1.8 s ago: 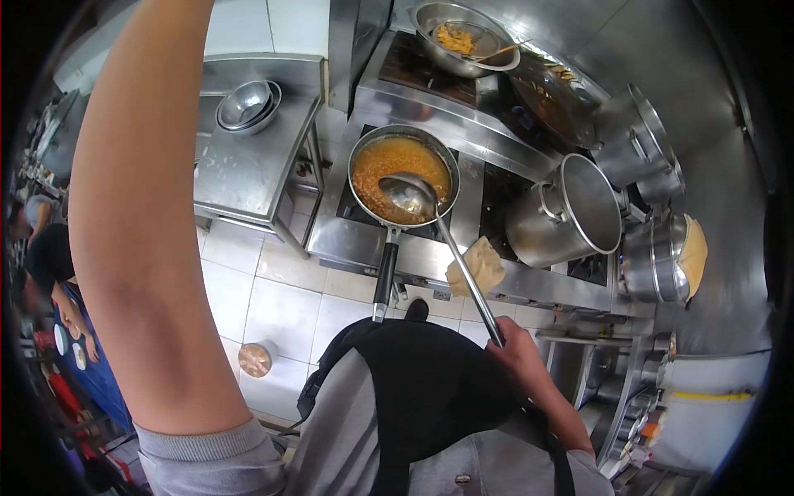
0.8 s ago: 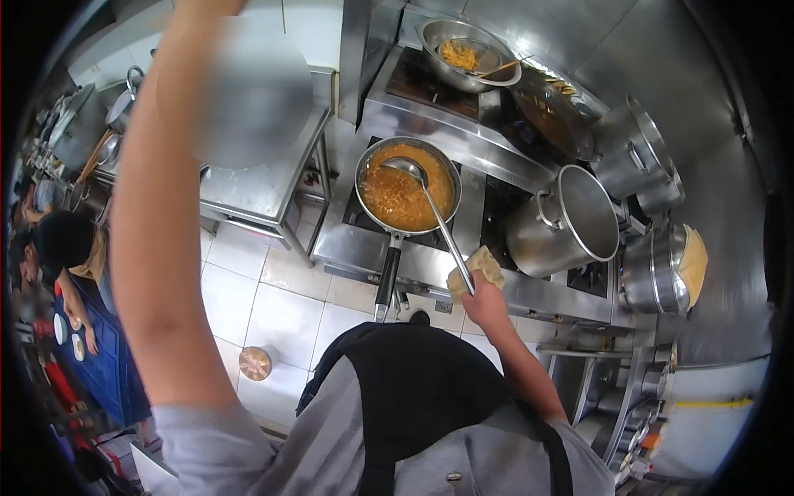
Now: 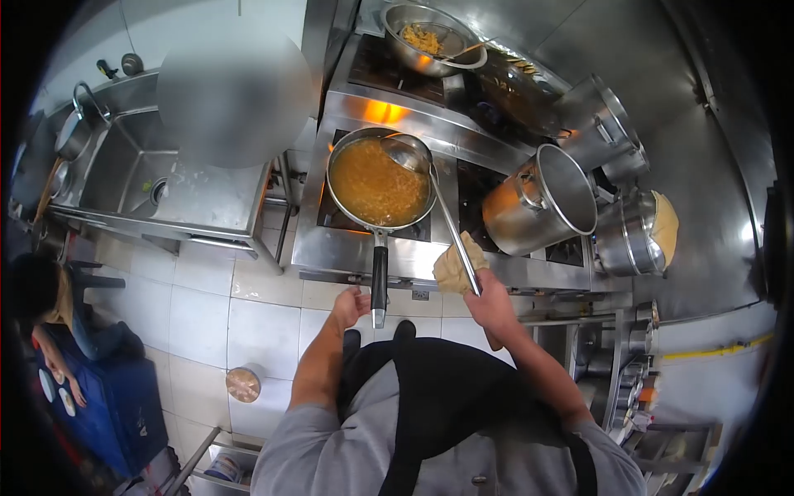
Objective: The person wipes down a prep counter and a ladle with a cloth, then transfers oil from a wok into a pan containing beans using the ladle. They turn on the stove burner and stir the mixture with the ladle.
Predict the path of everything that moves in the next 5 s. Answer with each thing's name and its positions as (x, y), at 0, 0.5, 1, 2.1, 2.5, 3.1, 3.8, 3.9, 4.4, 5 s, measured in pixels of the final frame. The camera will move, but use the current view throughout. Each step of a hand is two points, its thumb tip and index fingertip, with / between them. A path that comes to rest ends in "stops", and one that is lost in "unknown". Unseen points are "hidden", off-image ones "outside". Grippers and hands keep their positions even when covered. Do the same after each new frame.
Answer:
long steel ladle with wooden handle: (450, 223) (458, 233) (439, 256) (439, 211) (454, 207) (445, 241) (453, 258) (452, 261) (430, 248) (429, 221)
stove burner knob: (360, 291) hidden hidden hidden hidden hidden hidden hidden (347, 282) (349, 278)
left hand: (355, 286)/(365, 289) (352, 316)/(361, 323) (397, 281)/(393, 292) (396, 287)/(395, 298) (388, 293)/(390, 304) (346, 288)/(349, 291) (348, 323)/(345, 325) (347, 315)/(345, 315) (353, 283)/(339, 278) (355, 280)/(348, 273)
right hand: (471, 291)/(476, 283) (480, 311)/(484, 301) (483, 328)/(484, 315) (474, 272)/(474, 259) (480, 260)/(484, 249) (463, 283)/(460, 281) (486, 328)/(488, 319) (490, 333)/(492, 323) (470, 311)/(473, 300) (460, 278)/(463, 267)

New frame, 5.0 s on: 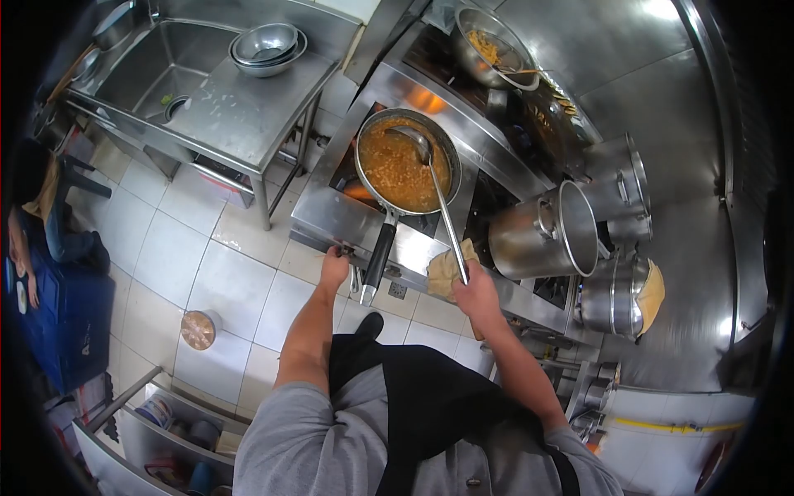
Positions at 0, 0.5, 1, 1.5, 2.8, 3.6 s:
long steel ladle with wooden handle: (445, 215) (466, 214) (461, 211) (441, 234) (461, 217) (461, 251)
stove burner knob: (341, 250) (349, 252) (348, 249) (342, 254) (326, 266) hidden
left hand: (346, 254)/(341, 246) (350, 258)/(343, 246) (358, 271)/(352, 252) (355, 268)/(344, 252) (334, 270)/(321, 267) unknown
right hand: (460, 279)/(465, 270) (472, 274)/(477, 265) (470, 267)/(474, 259) (451, 290)/(451, 286) (473, 278)/(478, 271) (465, 304)/(464, 304)

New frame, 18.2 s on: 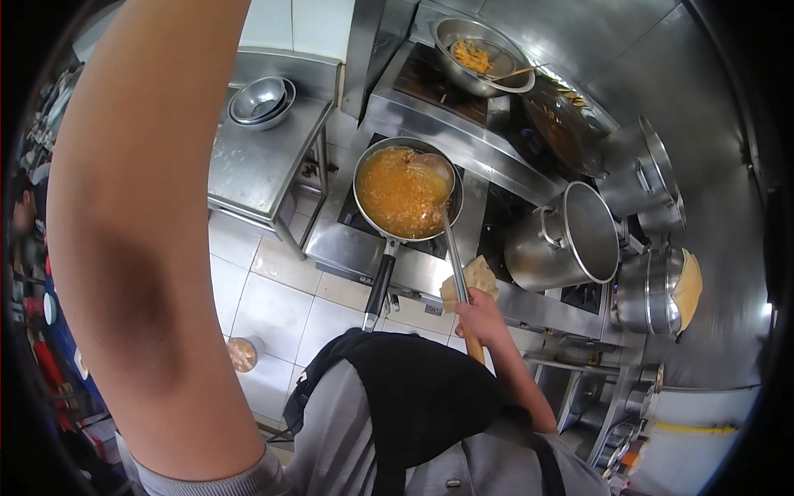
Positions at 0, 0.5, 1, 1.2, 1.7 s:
long steel ladle with wooden handle: hidden hidden (458, 261) (468, 241) (459, 261)

